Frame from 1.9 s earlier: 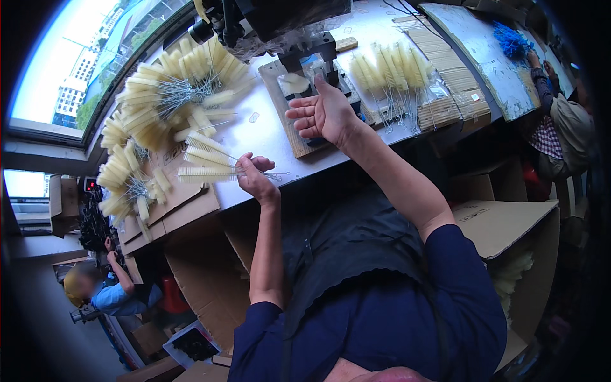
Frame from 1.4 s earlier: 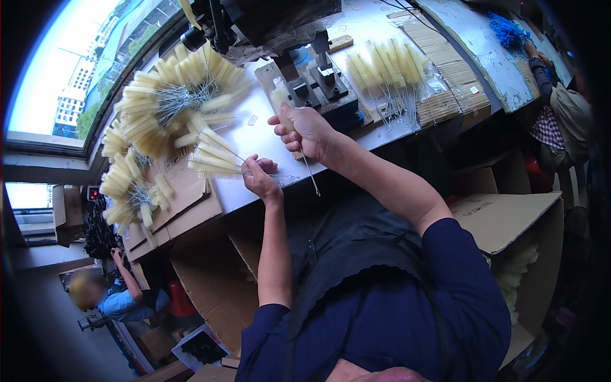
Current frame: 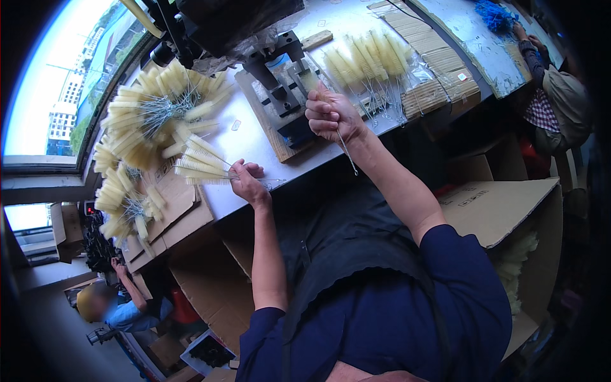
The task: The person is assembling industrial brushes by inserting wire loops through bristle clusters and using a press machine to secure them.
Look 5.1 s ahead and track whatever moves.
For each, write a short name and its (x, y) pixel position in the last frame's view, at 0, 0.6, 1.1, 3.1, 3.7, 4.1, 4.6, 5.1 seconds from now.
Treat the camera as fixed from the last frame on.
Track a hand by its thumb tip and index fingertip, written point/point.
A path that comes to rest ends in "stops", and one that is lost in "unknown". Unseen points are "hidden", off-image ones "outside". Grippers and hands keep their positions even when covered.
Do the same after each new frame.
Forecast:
small bunch of cream wire brushes: (207, 164) (210, 163) (258, 149) (207, 168) (206, 168) (206, 167) (206, 167) (226, 155)
cream wire-handled brush: (327, 113) (348, 94) hidden hidden hidden hidden hidden hidden
cream wire-handled brush: hidden hidden (277, 133) (303, 129) (323, 109) (323, 108) (330, 107) (337, 81)
left hand: (235, 165)/(244, 161) (236, 168)/(246, 160) (289, 166)/(304, 162) (234, 166)/(242, 160) (235, 166)/(242, 161) (234, 166)/(241, 161) (234, 166)/(240, 160) (253, 166)/(267, 157)
right hand: (320, 83)/(317, 96) (336, 64)/(329, 83) (287, 133)/(289, 131) (299, 102)/(287, 126) (313, 87)/(312, 90) (313, 88)/(311, 91) (322, 85)/(319, 93) (332, 75)/(334, 67)

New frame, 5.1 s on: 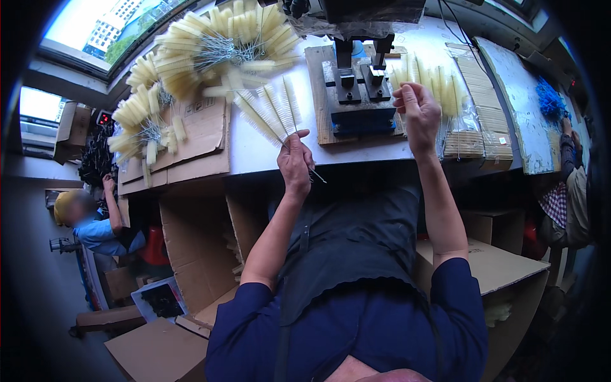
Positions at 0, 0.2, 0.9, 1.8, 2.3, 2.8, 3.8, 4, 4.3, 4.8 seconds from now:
small bunch of cream wire brushes: (273, 115) (304, 121) (246, 133) (243, 118) (247, 114) (257, 116) (297, 90) (290, 83) (268, 102) (268, 107)
cream wire-handled brush: hidden (331, 116) (356, 106) (302, 82) (283, 81) (284, 80) (340, 140) (365, 126) (391, 106) (391, 103)
left hand: (295, 136)/(310, 133) (324, 146)/(340, 152) (276, 141)/(293, 138) (269, 128)/(280, 127) (274, 127)/(285, 126) (281, 127)/(293, 128) (329, 119)/(330, 116) (316, 112)/(324, 110) (289, 121)/(300, 120) (284, 124)/(296, 122)
right hand: (404, 89)/(406, 82) (336, 116)/(336, 113) (352, 74)/(336, 91) (322, 79)/(309, 97) (296, 72)/(303, 84) (280, 74)/(280, 82) (334, 139)/(333, 153) (363, 119)/(359, 136) (389, 94)/(383, 111) (387, 91)/(384, 106)

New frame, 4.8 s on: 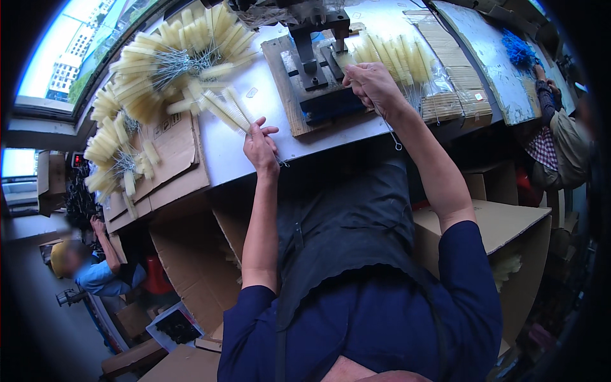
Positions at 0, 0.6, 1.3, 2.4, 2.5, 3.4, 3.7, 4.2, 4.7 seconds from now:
small bunch of cream wire brushes: (232, 112) (230, 115) (283, 107) (215, 124) (216, 125) (216, 124) (216, 125) (219, 117) (242, 107)
cream wire-handled brush: hidden hidden (307, 101) (308, 82) (302, 88) (352, 83) (352, 85) (355, 86) (394, 47)
left hand: (252, 125)/(264, 120) (251, 128)/(263, 120) (305, 130)/(323, 128) (244, 127)/(255, 122) (246, 127)/(258, 123) (248, 129)/(259, 124) (247, 129)/(258, 124) (249, 127)/(255, 120) (264, 127)/(281, 121)
right hand: (350, 69)/(349, 85) (351, 67)/(351, 81) (307, 106)/(308, 107) (311, 50)/(289, 76) (299, 63)/(287, 79) (348, 65)/(345, 75) (346, 64)/(346, 74) (347, 63)/(346, 73) (394, 39)/(404, 35)

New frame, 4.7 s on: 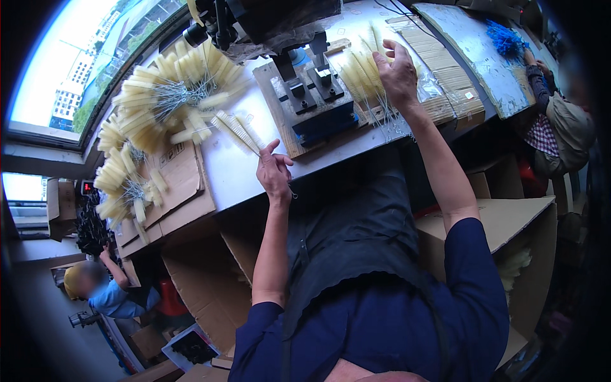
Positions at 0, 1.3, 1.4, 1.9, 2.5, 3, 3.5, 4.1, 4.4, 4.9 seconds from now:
cream wire-handled brush: hidden (284, 73) (282, 89) (260, 111) (290, 149) (304, 162) (345, 104) (346, 98) (347, 98) (358, 97)
cream wire-handled brush: hidden (221, 142) (220, 146) (219, 141) (248, 103) (271, 99) (243, 121) (243, 130) (241, 133) (242, 135)
left hand: (262, 151)/(279, 144) (247, 149)/(263, 144) (245, 151)/(259, 145) (243, 147)/(255, 139) (270, 134)/(275, 122) (280, 139)/(296, 121) (255, 137)/(272, 129) (254, 143)/(272, 136) stops
right hand: (376, 51)/(386, 45) (306, 72)/(288, 102) (294, 74)/(280, 104) (287, 145)/(280, 154) (311, 169)/(307, 174) (308, 157)/(300, 177) (342, 104)/(349, 114) (344, 92)/(350, 109) (343, 93)/(347, 109) (353, 94)/(357, 109)

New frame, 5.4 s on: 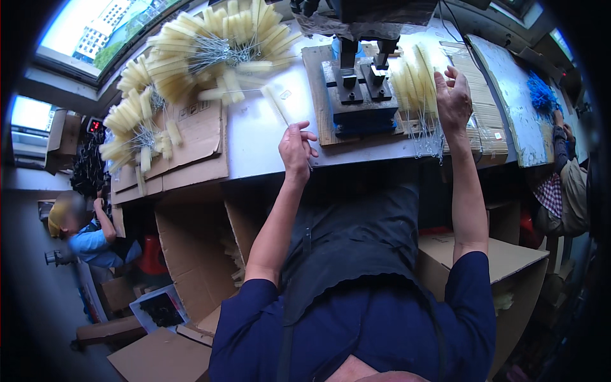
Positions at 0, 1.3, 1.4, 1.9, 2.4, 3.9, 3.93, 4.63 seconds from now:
cream wire-handled brush: (278, 108) (348, 63) (352, 82) (373, 111) (384, 106) (433, 79) (433, 79) hidden
left hand: (293, 126)/(308, 125) (266, 132)/(276, 131) (266, 132)/(276, 132) (266, 132)/(276, 132) (266, 132)/(275, 132) (219, 100)/(216, 94) (219, 100)/(217, 94) (168, 70)/(169, 54)
right hand: (437, 71)/(448, 67) (371, 68)/(339, 92) (365, 64)/(334, 88) (371, 96)/(366, 112) (382, 88)/(379, 102) (434, 101)/(442, 91) (430, 105)/(437, 95) (323, 161)/(319, 159)

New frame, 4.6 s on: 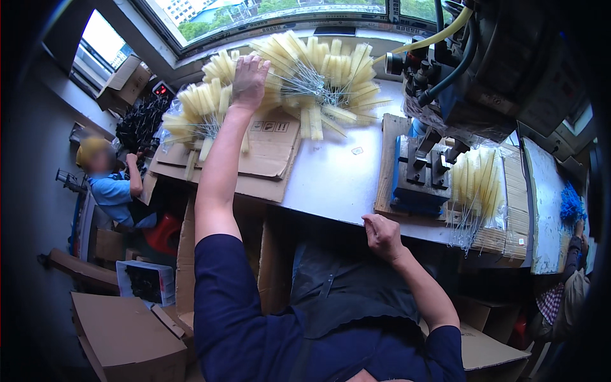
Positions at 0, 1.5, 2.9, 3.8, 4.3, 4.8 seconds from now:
large bundle of cream wire brushes: (275, 71) (268, 87) (278, 115) (268, 123) (257, 135) (254, 143)
left hand: (265, 78)/(271, 65) (277, 110)/(293, 93) (289, 163)/(301, 149) (277, 185)/(266, 177) (261, 173)/(263, 170) (270, 172)/(277, 167)
right hand: (370, 223)/(369, 220) (365, 217)/(365, 215) (335, 159)/(340, 156) (293, 165)/(303, 163) (279, 182)/(289, 180) (275, 193)/(285, 192)

